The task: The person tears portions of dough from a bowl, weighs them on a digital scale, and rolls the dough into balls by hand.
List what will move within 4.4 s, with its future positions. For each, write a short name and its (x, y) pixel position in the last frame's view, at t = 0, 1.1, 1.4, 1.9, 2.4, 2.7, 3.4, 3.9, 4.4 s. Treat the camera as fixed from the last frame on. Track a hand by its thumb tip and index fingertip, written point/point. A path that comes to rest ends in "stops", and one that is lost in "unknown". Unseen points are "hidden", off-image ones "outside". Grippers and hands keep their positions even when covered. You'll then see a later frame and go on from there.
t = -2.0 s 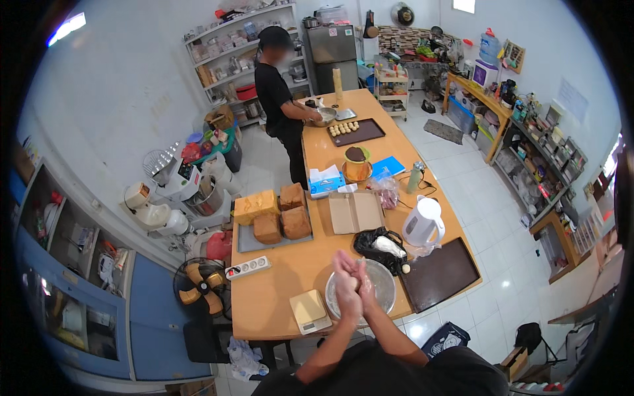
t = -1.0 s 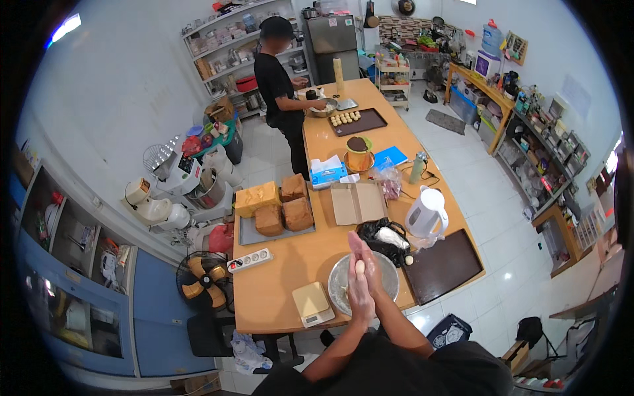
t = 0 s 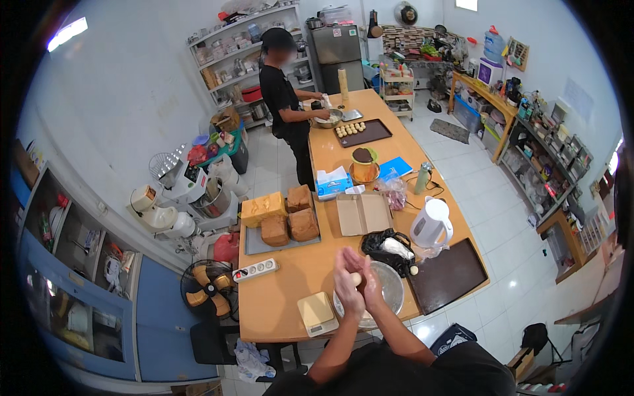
left hand: (348, 275)/(348, 257) (333, 269)/(331, 254) (330, 266)/(328, 253) (336, 264)/(327, 250) (335, 283)/(337, 259) (337, 269)/(335, 256) (335, 266)/(339, 252) (346, 278)/(346, 264) (341, 285)/(331, 267)
right hand: (369, 257)/(350, 248) (365, 264)/(345, 258) (363, 261)/(343, 255) (370, 255)/(347, 246) (365, 255)/(340, 247) (361, 256)/(339, 251) (369, 255)/(347, 249) (357, 262)/(344, 254) (359, 267)/(339, 271)

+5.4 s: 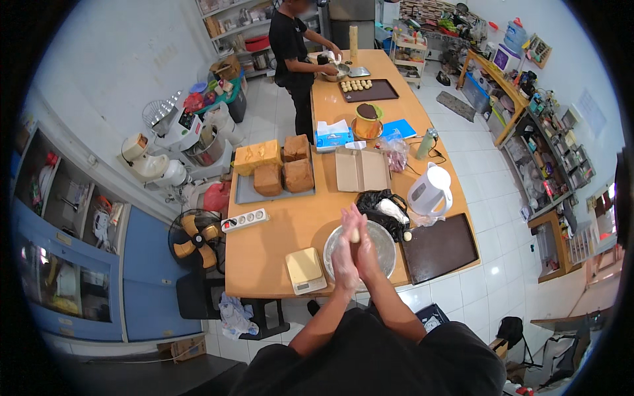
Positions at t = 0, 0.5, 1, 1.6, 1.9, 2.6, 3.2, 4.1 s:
small dough ball: (355, 235) (346, 243) (344, 245) (344, 245) (344, 234) (355, 246) (353, 241) (341, 234)
left hand: (333, 235)/(348, 217) (328, 241)/(336, 219) (317, 240)/(328, 216) (321, 229)/(318, 210) (325, 219)/(321, 198) (322, 219)/(319, 200) (330, 223)/(327, 199) (313, 214)/(309, 186)
right hand: (362, 222)/(347, 210) (358, 224)/(340, 216) (358, 221)/(338, 210) (368, 215)/(338, 203) (367, 213)/(338, 204) (372, 210)/(341, 200) (376, 210)/(343, 196) (374, 216)/(338, 202)

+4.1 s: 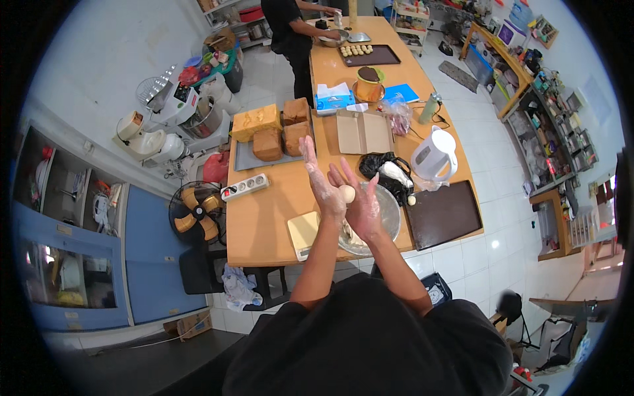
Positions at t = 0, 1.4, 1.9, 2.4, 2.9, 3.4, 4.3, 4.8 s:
small dough ball: (347, 194) (359, 210) (361, 213) (365, 219) (355, 210) (364, 214) (350, 206) (353, 215)
left hand: (318, 172)/(313, 145) (335, 204)/(324, 154) (341, 198)/(330, 159) (355, 211)/(345, 173) (354, 201)/(326, 165) (359, 204)/(336, 167) (321, 193)/(309, 150) (322, 202)/(318, 162)
right hand: (381, 176)/(343, 162) (397, 185)/(349, 164) (406, 184)/(356, 160) (397, 183)/(351, 163) (396, 186)/(344, 168) (395, 177)/(347, 160) (394, 180)/(343, 153) (382, 174)/(337, 154)

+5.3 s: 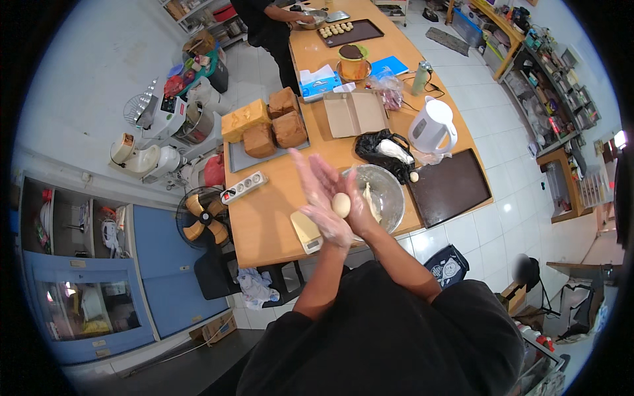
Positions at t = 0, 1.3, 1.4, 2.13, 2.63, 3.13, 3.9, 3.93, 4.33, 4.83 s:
small dough ball: (341, 205) (337, 194) (344, 199) (328, 205) hidden hidden hidden hidden hidden (351, 205)
left hand: (302, 213)/(298, 153) (315, 183)/(299, 143) (312, 197)/(307, 150) (327, 180)/(287, 152) (335, 191)/(312, 159) unknown
right hand: (358, 167)/(318, 157) (363, 165)/(325, 153) (371, 159)/(331, 145) (344, 176)/(308, 171) (357, 169)/(320, 163) (358, 170)/(320, 165) (357, 169)/(323, 162) (357, 169)/(322, 161) (358, 170)/(325, 163) (369, 171)/(335, 172)

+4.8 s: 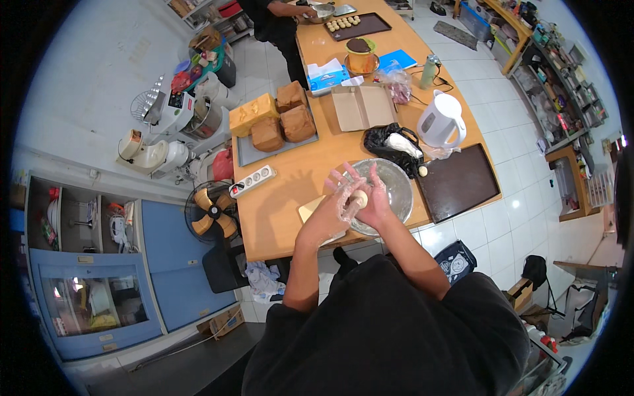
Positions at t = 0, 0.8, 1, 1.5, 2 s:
small dough ball: (359, 199) (365, 206) (362, 201) (383, 203) (432, 174)
left hand: (356, 200)/(358, 179) (364, 213)/(366, 191) (365, 204)/(364, 188) (361, 193)/(366, 191) (370, 210)/(369, 206)
right hand: (377, 165)/(343, 165) (382, 167)/(353, 175) (377, 176)/(355, 183) (384, 204)/(381, 195) (432, 175)/(437, 168)

